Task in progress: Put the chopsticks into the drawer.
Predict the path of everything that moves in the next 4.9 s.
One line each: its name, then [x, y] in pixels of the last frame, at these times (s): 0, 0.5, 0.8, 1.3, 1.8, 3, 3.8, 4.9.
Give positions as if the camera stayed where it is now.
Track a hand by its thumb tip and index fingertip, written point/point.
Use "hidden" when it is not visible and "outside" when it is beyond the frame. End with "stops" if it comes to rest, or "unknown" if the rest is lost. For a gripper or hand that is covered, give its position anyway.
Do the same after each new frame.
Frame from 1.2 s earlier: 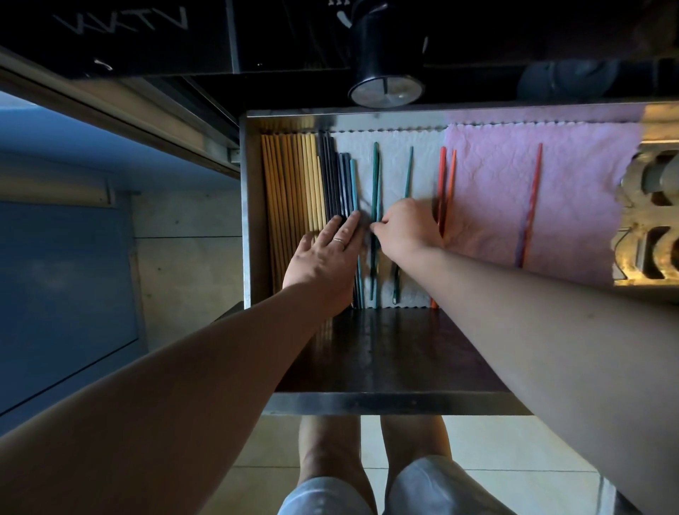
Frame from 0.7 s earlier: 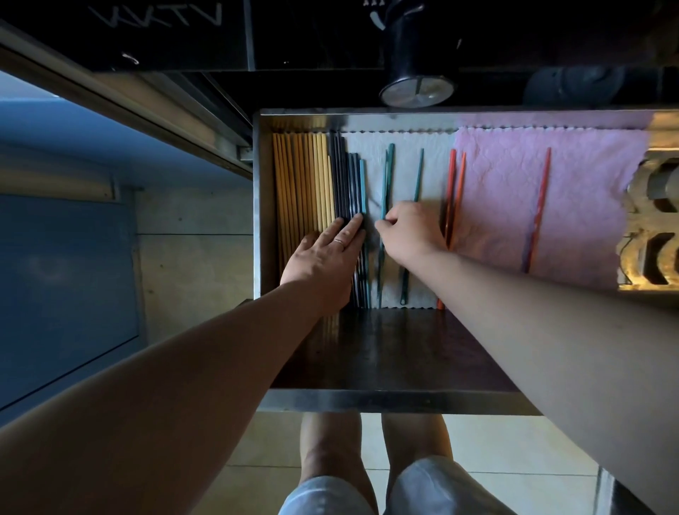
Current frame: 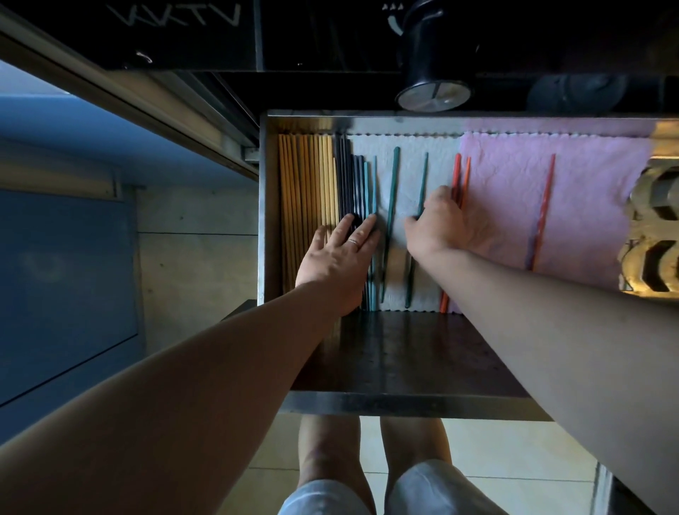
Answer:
dark green chopstick: [417, 229] [390, 230] [384, 230] stops
red chopstick: [451, 233] [451, 233] [451, 233] [451, 233] [451, 233] [442, 234] [391, 234] [390, 233]
red chopstick: [541, 227] [541, 227] [541, 227] [541, 227] [541, 227] [531, 230] [414, 223] [393, 227]
left hand: [354, 269]/[378, 219] [352, 265]/[374, 217] [351, 271]/[375, 219] [354, 274]/[377, 220] [400, 261]/[415, 233] [448, 247]/[440, 250] [394, 251]/[385, 256] [358, 264]/[398, 216]
right hand: [418, 212]/[435, 198] [391, 216]/[398, 218] [393, 222]/[390, 227] [401, 214]/[396, 206] [467, 226]/[459, 216] [533, 231]/[528, 231] [416, 224]/[418, 234] [450, 230]/[452, 236]

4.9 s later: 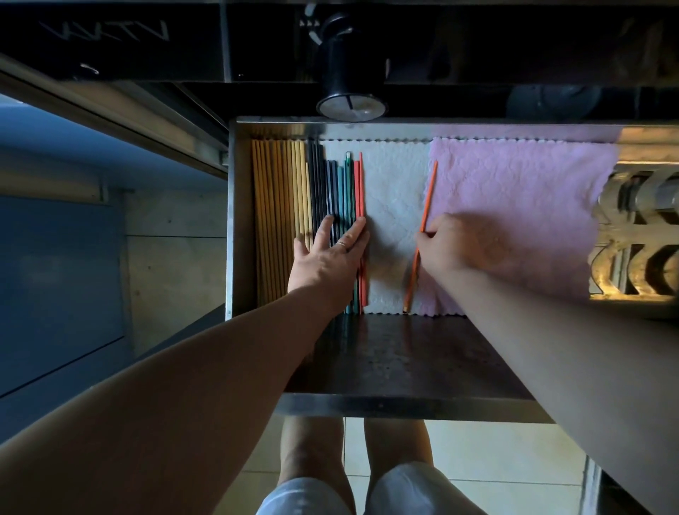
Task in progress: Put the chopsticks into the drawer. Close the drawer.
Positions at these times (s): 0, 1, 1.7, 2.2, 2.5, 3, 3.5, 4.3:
orange chopstick: [421, 236] [367, 237] [378, 245] [378, 245] [378, 245] [378, 245] [378, 245] hidden
stainless steel drawer: [486, 265] [486, 265] [486, 265] [486, 265] [486, 265] [523, 226] [529, 176] [523, 104]
left hand: [329, 267]/[368, 220] [323, 273]/[346, 224] [377, 345]/[362, 283] outside [444, 489]/[452, 476] [450, 435]/[460, 412] [472, 300]/[483, 277] [493, 159]/[443, 108]
right hand: [421, 234]/[423, 239] [381, 233]/[374, 240] [456, 316]/[446, 299] [613, 514]/outside [632, 484]/[616, 491] [638, 426]/[618, 431] [669, 288]/[604, 267] [673, 133]/[641, 110]

